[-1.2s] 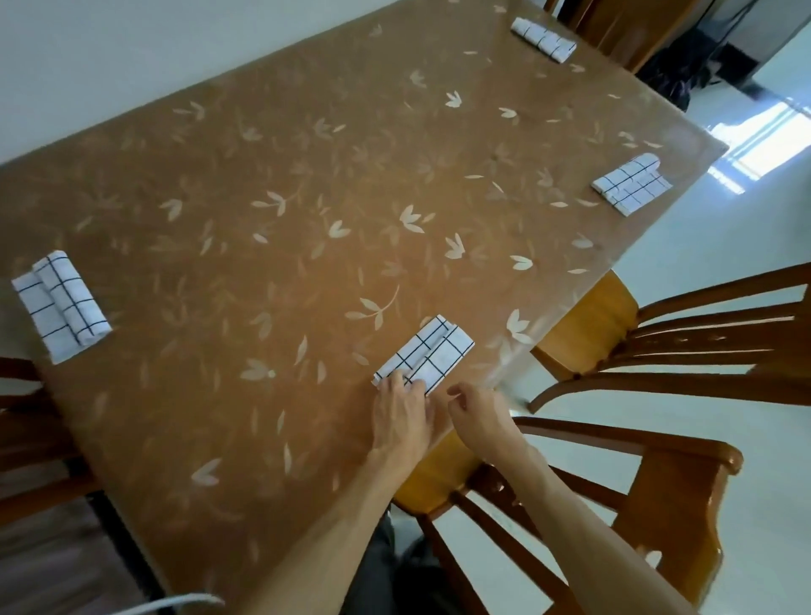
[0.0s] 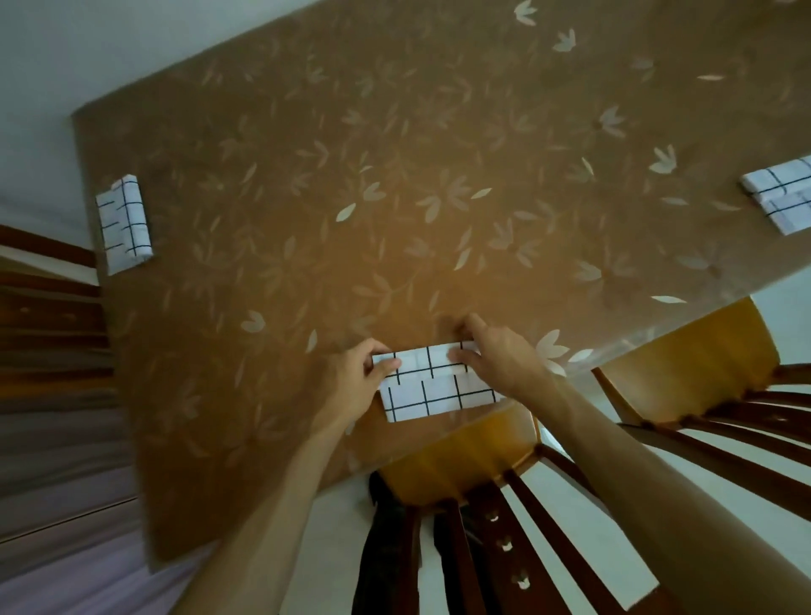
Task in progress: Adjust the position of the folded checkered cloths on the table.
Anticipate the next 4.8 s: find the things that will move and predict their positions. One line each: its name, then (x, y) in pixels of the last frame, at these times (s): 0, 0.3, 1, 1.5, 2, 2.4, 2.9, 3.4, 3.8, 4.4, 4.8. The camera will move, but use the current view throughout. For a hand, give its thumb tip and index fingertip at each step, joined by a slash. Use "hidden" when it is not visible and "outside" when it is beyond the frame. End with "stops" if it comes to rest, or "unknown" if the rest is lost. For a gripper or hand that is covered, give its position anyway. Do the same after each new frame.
folded white checkered cloth: (783, 194) (783, 194) (783, 194) (783, 194) (783, 194) (783, 194) (783, 194) (783, 194) (783, 194) (783, 211) (757, 222)
left hand: (396, 357)/(390, 359) (381, 372)/(381, 353) (382, 376)/(378, 361) (386, 380)/(379, 373) (409, 448)/(420, 438) (547, 503)/(546, 487) outside outside outside (777, 208)/(772, 190) (759, 221)/(751, 199)
right hand: (451, 349)/(461, 334) (454, 357)/(459, 336) (457, 377)/(455, 330) (465, 369)/(455, 335) (536, 453)/(519, 408) (732, 577)/(713, 522) outside outside outside outside outside/(790, 206)

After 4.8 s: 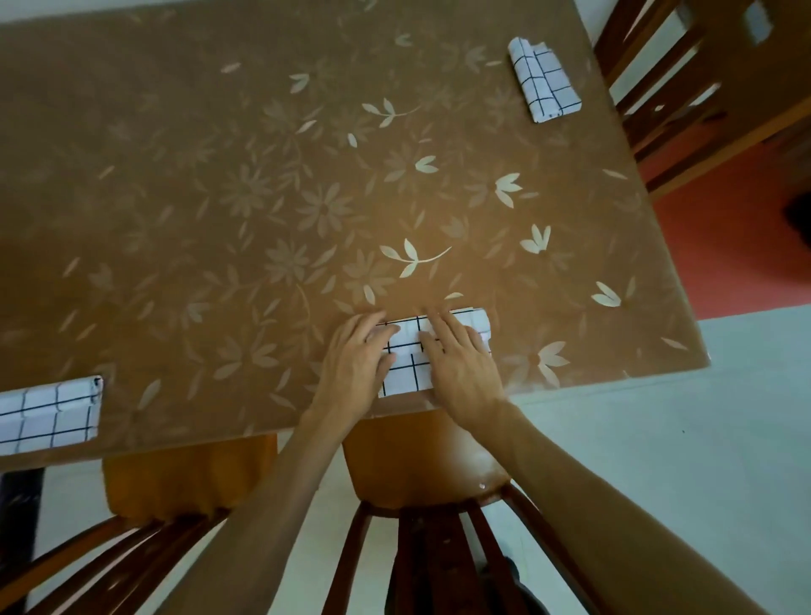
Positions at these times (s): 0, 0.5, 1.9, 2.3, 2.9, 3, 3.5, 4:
folded white checkered cloth: (544, 80) (544, 80) (544, 80) (544, 80) (544, 80) (544, 80) (542, 81) (529, 115)
left hand: (388, 354)/(390, 330) (392, 369)/(400, 331) (802, 430)/(771, 427) outside (728, 134)/(733, 143) (696, 124)/(701, 129) (590, 81)/(574, 92) (549, 92)/(519, 99)
right hand: (438, 399)/(434, 347) (419, 368)/(428, 327) outside outside outside/(795, 103) (802, 67)/(764, 76) (594, 29)/(572, 34) (526, 49)/(506, 56)

